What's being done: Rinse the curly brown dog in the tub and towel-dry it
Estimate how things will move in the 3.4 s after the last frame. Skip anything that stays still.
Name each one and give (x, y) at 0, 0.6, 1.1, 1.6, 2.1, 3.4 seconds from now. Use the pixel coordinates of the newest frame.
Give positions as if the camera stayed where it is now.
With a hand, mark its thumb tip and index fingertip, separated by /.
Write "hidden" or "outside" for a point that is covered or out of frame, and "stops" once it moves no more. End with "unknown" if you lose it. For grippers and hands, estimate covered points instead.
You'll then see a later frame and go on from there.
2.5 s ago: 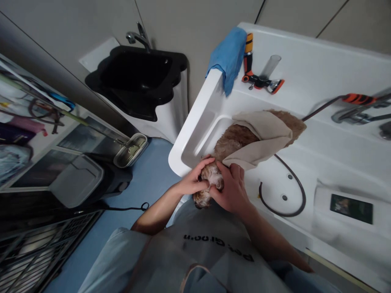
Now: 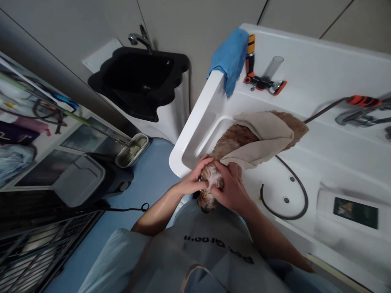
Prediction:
curly brown dog: (236, 145) (236, 145) (238, 146) (239, 148) (240, 151) (235, 153)
left hand: (207, 186)/(213, 158) (206, 185)/(214, 159) (206, 186)/(216, 160) (207, 188)/(216, 161) (205, 184)/(209, 187) (188, 180)/(187, 182)

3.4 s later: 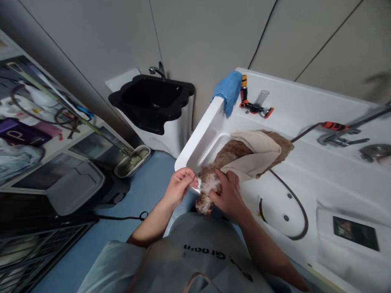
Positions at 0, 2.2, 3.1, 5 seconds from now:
beige towel: (257, 153) (285, 199) (267, 191) (251, 186)
dark water hose: (305, 220) (305, 220) (305, 220) (293, 190)
curly brown dog: (233, 156) (262, 162) (239, 162) (241, 159)
left hand: (196, 174)/(194, 178) (310, 233)/(310, 210) (263, 194)/(258, 199) (247, 177)/(239, 166)
right hand: (214, 189)/(214, 170) (338, 206)/(328, 193) (257, 147)/(264, 137) (298, 173)/(297, 173)

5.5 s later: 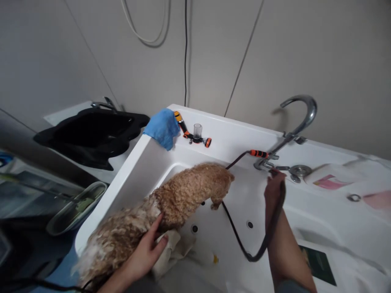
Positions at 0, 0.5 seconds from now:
beige towel: (170, 251) (164, 261)
dark water hose: (214, 245) (186, 267)
left hand: (164, 233)/(161, 214) (162, 242)/(160, 218)

